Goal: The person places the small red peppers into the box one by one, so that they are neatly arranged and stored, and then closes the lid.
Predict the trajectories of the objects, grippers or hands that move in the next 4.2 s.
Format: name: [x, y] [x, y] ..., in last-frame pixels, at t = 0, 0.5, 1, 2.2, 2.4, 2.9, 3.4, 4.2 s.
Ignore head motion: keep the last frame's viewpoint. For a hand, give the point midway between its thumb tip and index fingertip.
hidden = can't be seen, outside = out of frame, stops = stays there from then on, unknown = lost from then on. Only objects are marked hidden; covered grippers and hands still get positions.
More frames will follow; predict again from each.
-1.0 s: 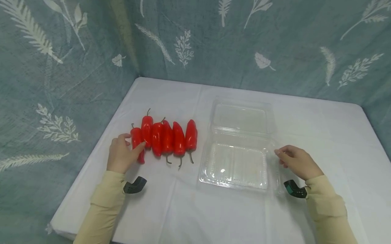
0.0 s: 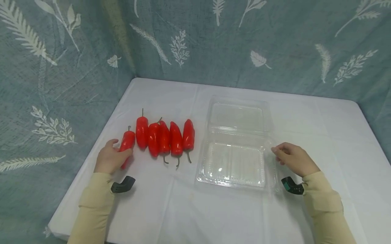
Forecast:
red pepper: [126, 148] [119, 130] [192, 111] [239, 150] [238, 150] [237, 151] stops
left hand: [119, 146] [114, 129] [185, 114] [229, 147] [228, 147] [227, 147] [228, 145] [148, 113]

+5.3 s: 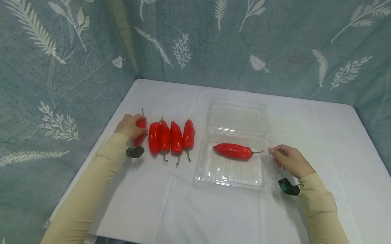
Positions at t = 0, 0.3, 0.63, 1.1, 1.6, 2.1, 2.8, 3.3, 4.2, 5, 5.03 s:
red pepper: [140, 131] [139, 131] [138, 132] [138, 130] [150, 121] [174, 123] [219, 136] [234, 149] [231, 162] stops
left hand: [140, 125] [138, 125] [138, 125] [139, 123] [151, 116] [177, 119] [218, 135] [232, 146] [231, 162] stops

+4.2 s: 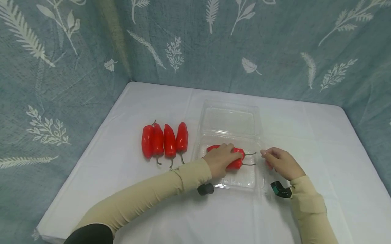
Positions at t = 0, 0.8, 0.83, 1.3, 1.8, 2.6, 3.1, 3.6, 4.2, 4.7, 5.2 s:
red pepper: [147, 142] [147, 142] [147, 142] [147, 142] [147, 142] [147, 142] [148, 142] [147, 142] [146, 141] [143, 140] [146, 127]
left hand: [224, 164] [223, 166] [223, 166] [222, 166] [222, 164] [161, 129] [143, 132] [145, 135] [144, 134] [140, 132] [144, 121]
right hand: [252, 154] [252, 153] [252, 153] [251, 151] [251, 146] stops

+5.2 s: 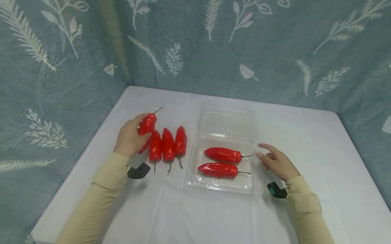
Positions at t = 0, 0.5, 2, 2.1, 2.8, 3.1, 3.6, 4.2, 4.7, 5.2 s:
red pepper: [145, 131] [179, 124] [222, 178] stops
left hand: [143, 125] [175, 122] [217, 178] [217, 178] [215, 178] [214, 176] [198, 153] [157, 133] [152, 140] [151, 139]

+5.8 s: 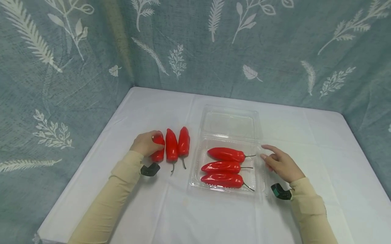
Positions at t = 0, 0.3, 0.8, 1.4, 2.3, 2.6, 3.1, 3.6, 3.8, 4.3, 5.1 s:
red pepper: [158, 147] [155, 146] [160, 132] [197, 125] [235, 147] stops
left hand: [155, 140] [153, 139] [156, 127] [193, 125] [228, 148] [227, 148] [227, 147] [228, 147] [228, 148] [220, 139] [166, 134]

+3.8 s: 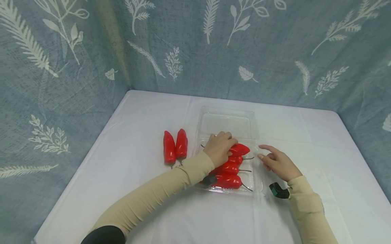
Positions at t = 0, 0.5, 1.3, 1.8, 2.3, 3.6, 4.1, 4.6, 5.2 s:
red pepper: [169, 148] [169, 148] [168, 148] [168, 148] [166, 148] [188, 131] [225, 146] [234, 163] [232, 164]
left hand: [225, 149] [217, 141] [164, 136] [164, 139] [163, 139] [187, 124] [224, 145] [233, 161] [229, 162]

